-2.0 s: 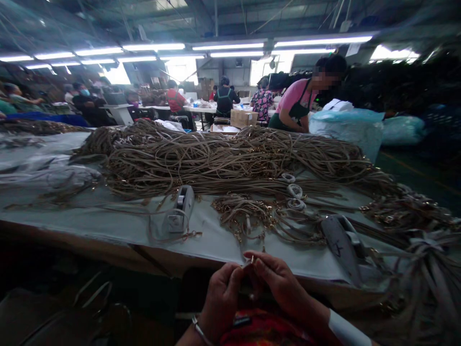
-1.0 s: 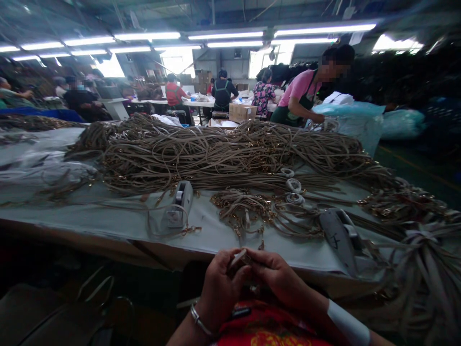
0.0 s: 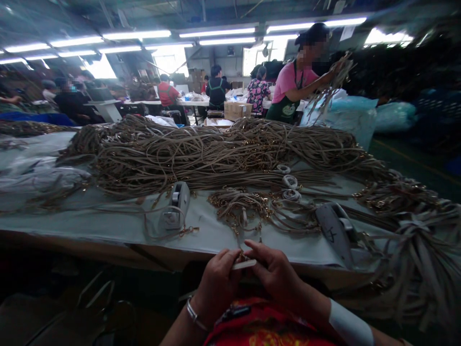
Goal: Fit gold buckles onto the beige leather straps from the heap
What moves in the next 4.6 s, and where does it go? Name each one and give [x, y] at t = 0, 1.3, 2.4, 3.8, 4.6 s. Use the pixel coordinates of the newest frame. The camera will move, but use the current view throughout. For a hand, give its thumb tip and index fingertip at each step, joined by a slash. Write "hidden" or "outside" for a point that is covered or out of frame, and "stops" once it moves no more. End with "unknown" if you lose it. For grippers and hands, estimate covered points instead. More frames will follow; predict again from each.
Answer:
beige leather strap: [243, 264] [224, 257] [218, 253] [234, 257] [236, 258]
gold buckle: [242, 256] [246, 260] [233, 259] [244, 255] [239, 257]
left hand: [238, 264]/[245, 257] [240, 262]/[241, 268] [234, 256]/[229, 266] [232, 262]/[239, 265] [233, 257]/[238, 274]
right hand: [248, 264]/[241, 244] [245, 272]/[241, 275] [253, 269]/[246, 251] [246, 263]/[244, 267] [239, 263]/[240, 271]

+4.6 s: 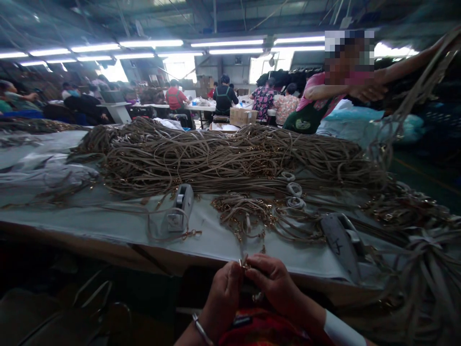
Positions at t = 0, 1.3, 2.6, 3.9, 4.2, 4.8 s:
beige leather strap: [241, 265] [220, 261] [224, 268] [242, 267] [246, 253] [256, 274]
gold buckle: [244, 264] [235, 269] [237, 273] [244, 273] [241, 268] [242, 276]
left hand: [239, 263]/[243, 282] [234, 271]/[229, 266] [222, 268]/[220, 265] [246, 279]/[251, 272] [237, 276]/[238, 263] [248, 274]/[259, 270]
right hand: [245, 271]/[245, 279] [247, 280]/[240, 282] [246, 282]/[242, 285] [251, 279]/[240, 264] [253, 277]/[250, 271] [244, 290]/[244, 295]

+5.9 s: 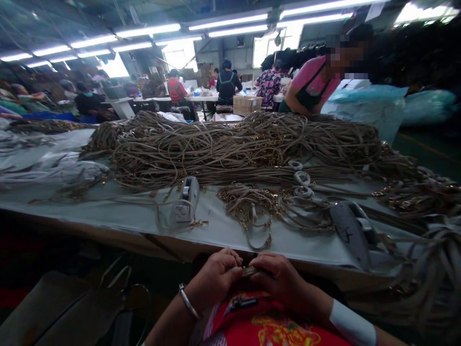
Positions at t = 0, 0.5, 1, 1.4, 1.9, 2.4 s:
beige leather strap: [243, 272] [244, 281] [246, 281] [249, 285] stops
gold buckle: [249, 271] [248, 281] [252, 287] [252, 294] [253, 290] [253, 289]
left hand: [244, 272]/[239, 282] [245, 279]/[237, 294] [250, 290]/[249, 301] [252, 295]/[250, 306] [253, 293]/[253, 300] [255, 294]/[251, 304]
right hand: [251, 278]/[251, 280] [253, 285]/[253, 285] [258, 294]/[255, 293] [258, 307]/[256, 301] [257, 301]/[257, 300] [258, 302]/[258, 299]

